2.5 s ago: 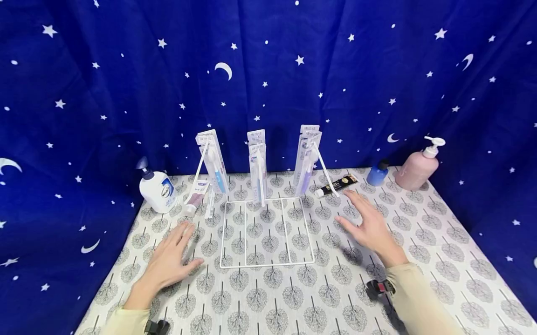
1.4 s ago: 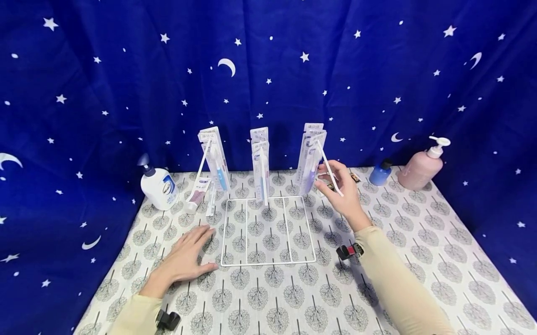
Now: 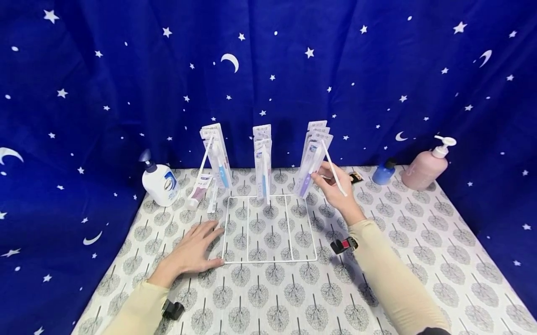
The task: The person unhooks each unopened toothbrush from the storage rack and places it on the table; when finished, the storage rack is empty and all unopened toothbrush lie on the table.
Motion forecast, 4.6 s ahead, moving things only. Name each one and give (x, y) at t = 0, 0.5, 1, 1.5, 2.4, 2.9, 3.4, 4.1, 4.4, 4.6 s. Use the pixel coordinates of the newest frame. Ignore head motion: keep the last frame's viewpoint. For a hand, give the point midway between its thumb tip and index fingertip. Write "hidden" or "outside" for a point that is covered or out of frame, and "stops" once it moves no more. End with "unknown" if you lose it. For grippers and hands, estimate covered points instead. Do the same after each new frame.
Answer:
packaged purple toothbrush: (312, 167) (314, 170) (317, 174) (319, 180) (325, 194) (328, 203) (332, 213) (338, 227) (343, 234) (341, 238)
right hand: (322, 170) (326, 173) (330, 179) (332, 185) (338, 199) (342, 209) (346, 219) (354, 231) (357, 240) (355, 241)

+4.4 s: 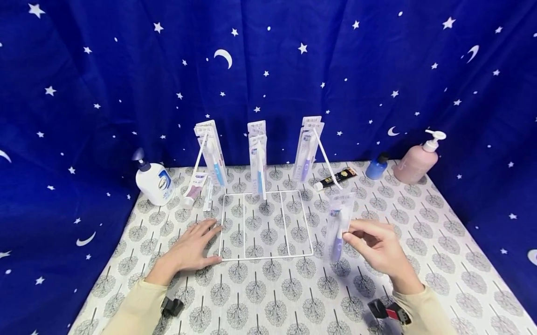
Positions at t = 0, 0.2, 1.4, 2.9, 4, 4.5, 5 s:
packaged purple toothbrush: (339, 227) (337, 231) (323, 234) stops
right hand: (352, 233) (350, 234) (334, 224) (335, 222) (328, 166) (324, 153) (321, 154)

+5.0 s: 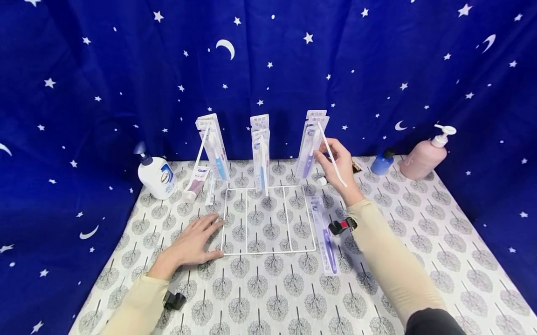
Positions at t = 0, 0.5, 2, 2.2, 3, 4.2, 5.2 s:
packaged purple toothbrush: (312, 149) (312, 150) (322, 177) (324, 181) (333, 206) (355, 209) (344, 233)
right hand: (326, 149) (328, 152) (337, 180) (338, 184) (349, 208) (370, 202) (354, 220)

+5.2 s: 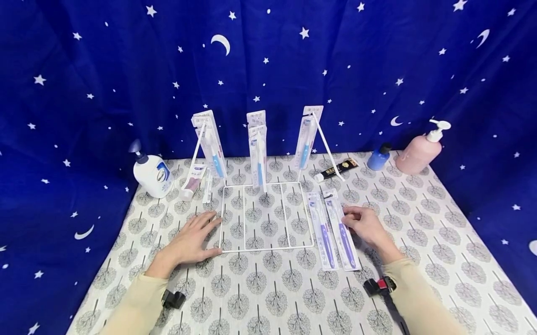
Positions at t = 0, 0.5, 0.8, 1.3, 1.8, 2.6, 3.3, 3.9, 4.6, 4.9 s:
right hand: (351, 216) (349, 216) (349, 216) (349, 216) (349, 196) (337, 156) (330, 138) (324, 137) (321, 143) (324, 149)

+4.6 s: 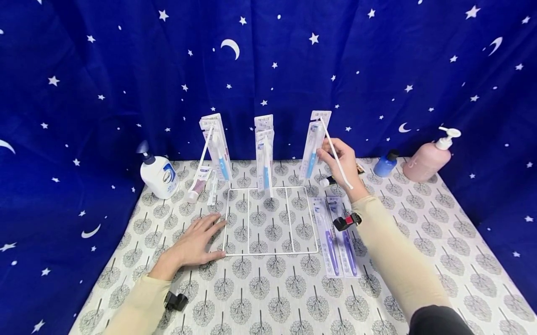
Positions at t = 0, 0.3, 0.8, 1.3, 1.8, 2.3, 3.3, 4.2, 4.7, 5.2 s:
packaged blue toothbrush: (315, 146) (317, 151) (319, 162) (323, 172) (327, 184) (333, 196) (341, 217) (371, 217) (367, 223) (366, 229)
right hand: (328, 148) (331, 154) (335, 164) (340, 175) (343, 187) (349, 200) (358, 220) (387, 217) (380, 215) (375, 217)

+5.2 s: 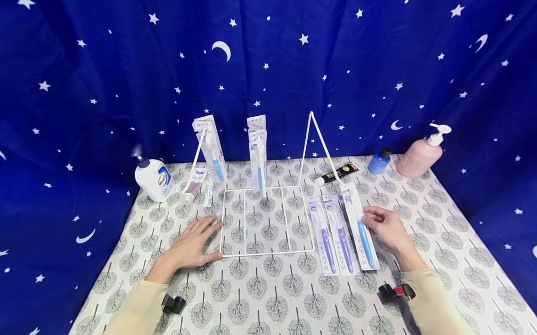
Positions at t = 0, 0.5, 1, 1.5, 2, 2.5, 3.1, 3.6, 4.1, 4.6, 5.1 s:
packaged blue toothbrush: (360, 226) (357, 230) (355, 231) (354, 233) (352, 233) (345, 208) stops
right hand: (370, 214) (367, 218) (368, 219) (368, 220) (368, 221) (362, 210) (334, 197) (310, 186) (291, 174) (278, 164) (272, 165)

